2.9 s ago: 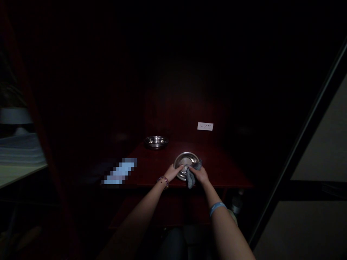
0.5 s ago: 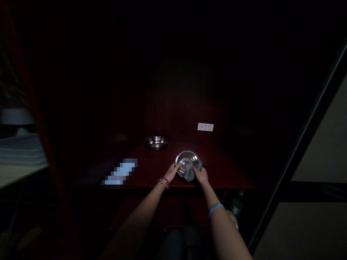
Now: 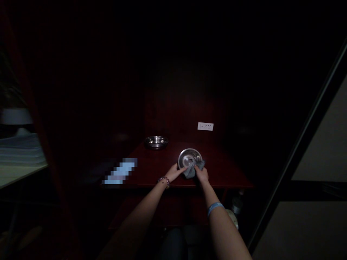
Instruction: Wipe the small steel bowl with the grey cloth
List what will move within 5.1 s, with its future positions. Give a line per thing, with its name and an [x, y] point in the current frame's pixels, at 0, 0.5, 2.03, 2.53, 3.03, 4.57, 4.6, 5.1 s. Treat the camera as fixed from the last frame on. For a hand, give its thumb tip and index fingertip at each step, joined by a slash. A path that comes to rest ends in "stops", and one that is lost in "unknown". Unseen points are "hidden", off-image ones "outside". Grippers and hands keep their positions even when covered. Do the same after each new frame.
left hand: [187, 168]/[187, 164] [182, 167]/[183, 167] [179, 164]/[180, 165] [182, 162]/[184, 162] [184, 163]/[184, 160] [180, 159]/[183, 157] [181, 160]/[183, 158] [187, 167]/[187, 163]

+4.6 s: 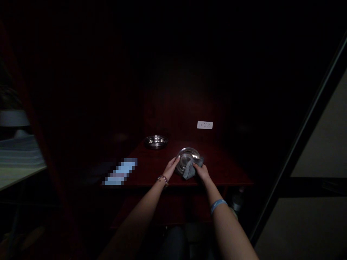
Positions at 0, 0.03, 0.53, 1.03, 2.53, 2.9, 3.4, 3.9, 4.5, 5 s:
left hand: [180, 158]/[183, 156] [181, 159]/[183, 156] [187, 166]/[187, 162] [182, 162]/[183, 164] [182, 162]/[182, 160] stops

